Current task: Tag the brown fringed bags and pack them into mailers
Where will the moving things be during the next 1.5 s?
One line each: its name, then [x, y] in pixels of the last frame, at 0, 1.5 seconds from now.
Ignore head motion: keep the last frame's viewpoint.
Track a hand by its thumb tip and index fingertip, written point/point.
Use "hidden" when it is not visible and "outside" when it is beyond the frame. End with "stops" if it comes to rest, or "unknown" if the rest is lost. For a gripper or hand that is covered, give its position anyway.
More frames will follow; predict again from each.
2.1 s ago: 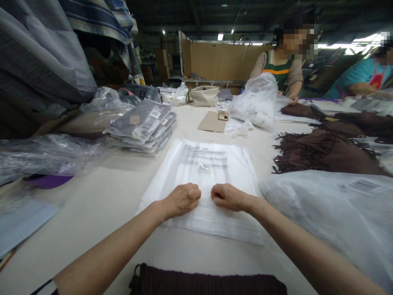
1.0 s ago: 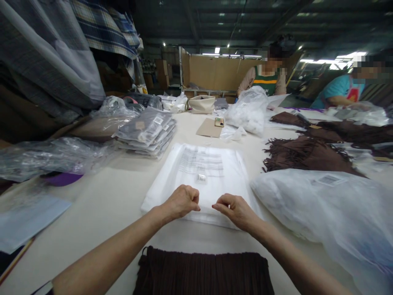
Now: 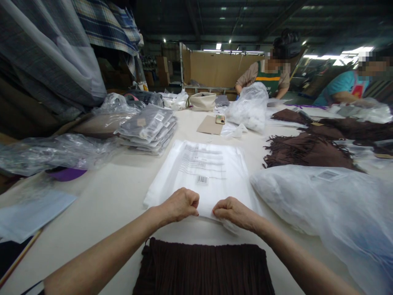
translucent mailer with barcode: [203, 180] [202, 190]
left hand: [196, 216]/[192, 213] [152, 204]/[147, 205]
right hand: [218, 214]/[215, 222] [254, 218]/[255, 217]

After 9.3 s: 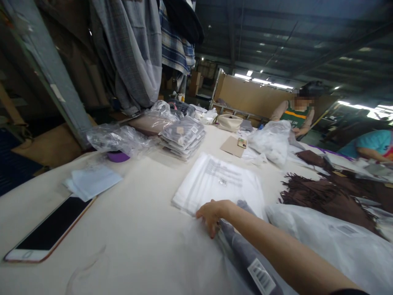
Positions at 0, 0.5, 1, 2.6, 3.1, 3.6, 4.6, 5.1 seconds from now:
brown fringed bag: [249, 254] [259, 260] [251, 246] [233, 264] stops
translucent mailer with barcode: [233, 254] [244, 257] [240, 224] [238, 267] stops
right hand: [214, 239]/[200, 227] [214, 205]/[225, 205] [356, 176]/[337, 181] outside outside outside outside outside

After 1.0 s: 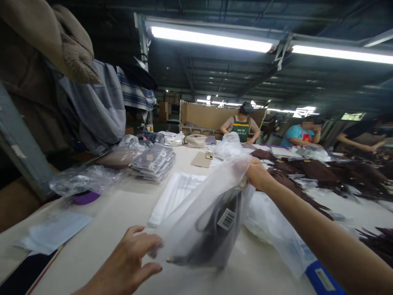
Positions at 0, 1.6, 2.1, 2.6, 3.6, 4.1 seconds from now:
brown fringed bag: [212, 232] [207, 256] stops
translucent mailer with barcode: [206, 220] [211, 258] stops
small crumpled plastic bag: hidden hidden hidden [279, 267] [300, 256] outside
right hand: [230, 163]/[231, 167] [305, 252]/[302, 243] [293, 240]/[294, 243] [289, 264]/[282, 252] [315, 259]/[314, 271] [338, 293]/outside

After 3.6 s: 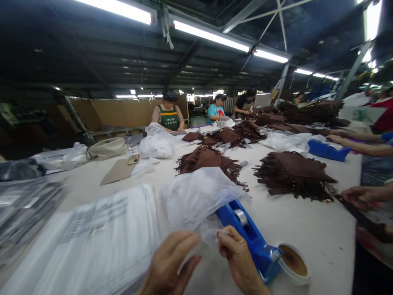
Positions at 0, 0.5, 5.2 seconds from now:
small crumpled plastic bag: [209, 238] outside outside
left hand: [192, 251]/[195, 233] outside unknown
right hand: [218, 232]/[222, 242] [220, 285]/outside unknown

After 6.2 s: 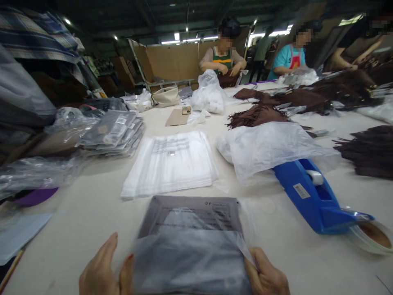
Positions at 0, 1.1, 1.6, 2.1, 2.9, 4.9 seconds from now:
brown fringed bag: [190, 238] [190, 224] stops
translucent mailer with barcode: [192, 246] [197, 217] [197, 217] [197, 217] [197, 217] [164, 254]
piece of clear tape: hidden [343, 200] [362, 233] [266, 264] hidden hidden
right hand: [245, 256]/[243, 263] [353, 197]/[355, 212] [382, 236]/[365, 240] [258, 268]/[260, 275] [208, 267]/[203, 244] outside

